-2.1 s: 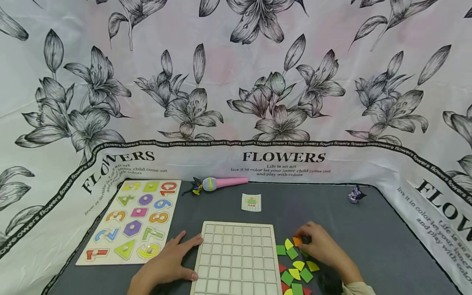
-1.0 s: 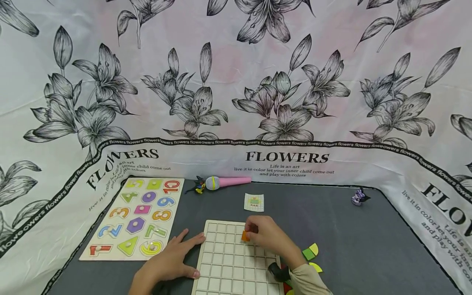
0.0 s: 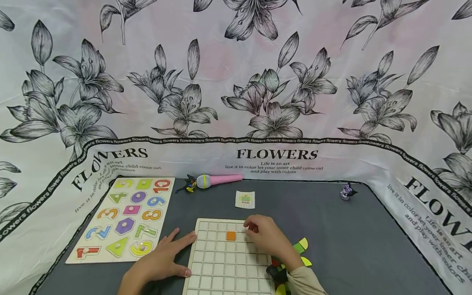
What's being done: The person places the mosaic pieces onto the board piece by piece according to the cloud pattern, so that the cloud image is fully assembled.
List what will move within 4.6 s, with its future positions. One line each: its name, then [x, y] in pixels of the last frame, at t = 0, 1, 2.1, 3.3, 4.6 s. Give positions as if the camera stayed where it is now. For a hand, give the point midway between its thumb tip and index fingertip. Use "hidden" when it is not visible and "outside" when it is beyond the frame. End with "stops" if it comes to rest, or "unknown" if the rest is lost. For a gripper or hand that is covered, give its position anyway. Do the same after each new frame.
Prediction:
yellow quarter-circle tile: [304, 243] [303, 241] [303, 235] [242, 234] [239, 234]
right hand: [248, 228] [306, 240] [305, 233] [246, 230] [244, 232]

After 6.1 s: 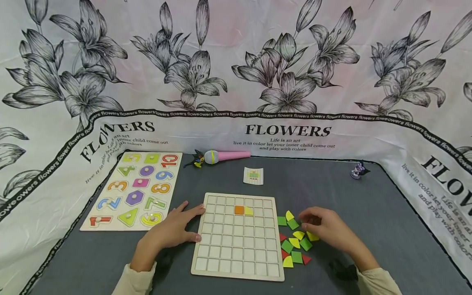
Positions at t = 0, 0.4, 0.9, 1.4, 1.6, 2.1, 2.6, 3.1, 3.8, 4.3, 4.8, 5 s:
yellow quarter-circle tile: [289, 216] [289, 216] [289, 216] [292, 216] [291, 214] [274, 216] [261, 218] [259, 220] stops
right hand: [301, 221] [289, 216] [289, 217] [293, 215] [290, 213] [276, 214] [265, 215] [262, 217] [262, 219] [262, 221] [265, 220] [273, 218]

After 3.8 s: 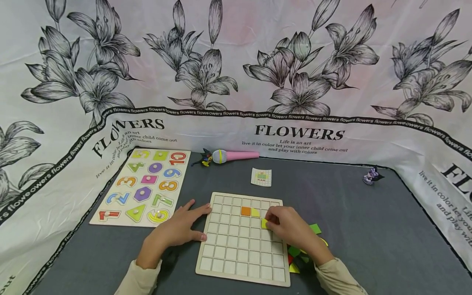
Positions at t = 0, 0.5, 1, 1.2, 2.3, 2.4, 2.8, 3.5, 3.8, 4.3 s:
yellow quarter-circle tile: hidden hidden hidden hidden [318, 244] [318, 244] [320, 244] [308, 233] [298, 227] [277, 227]
right hand: [268, 222] [269, 224] [272, 223] [280, 222] [319, 243] [319, 243] [319, 244] [307, 231] [298, 226] [281, 225]

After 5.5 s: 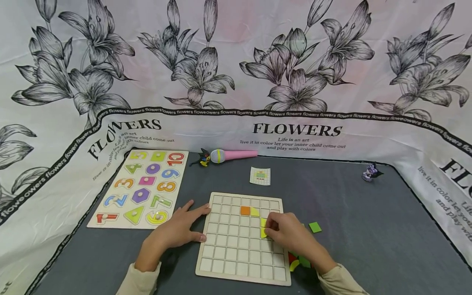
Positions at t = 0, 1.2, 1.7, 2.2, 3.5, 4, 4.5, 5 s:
yellow quarter-circle tile: hidden hidden hidden [307, 239] [253, 213] [237, 211] stops
right hand: [268, 230] [278, 226] [299, 230] [309, 240] [258, 209] [241, 206] stops

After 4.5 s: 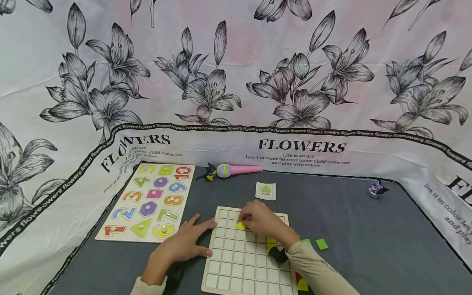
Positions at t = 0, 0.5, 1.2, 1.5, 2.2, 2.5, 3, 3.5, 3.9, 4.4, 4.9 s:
yellow quarter-circle tile: [310, 264] [310, 264] [310, 264] [310, 264] [310, 264] [308, 262] [303, 249] [279, 240] [252, 233] [231, 232] [230, 235]
right hand: [245, 222] [246, 220] [267, 219] [281, 224] [306, 257] [306, 262] [298, 249] [281, 237] [256, 233] [237, 229] [235, 230]

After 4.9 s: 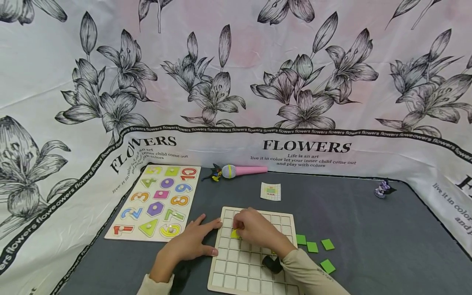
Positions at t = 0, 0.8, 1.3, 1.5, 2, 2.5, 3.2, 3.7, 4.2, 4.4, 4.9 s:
yellow quarter-circle tile: [309, 285] [309, 285] [309, 285] [309, 285] [309, 285] [309, 285] [311, 285] [311, 286] [297, 262] [284, 251] [249, 242]
right hand: [240, 230] [242, 230] [258, 227] [269, 229] [299, 247] [309, 280] [313, 288] [312, 289] [295, 259] [283, 250] [252, 239]

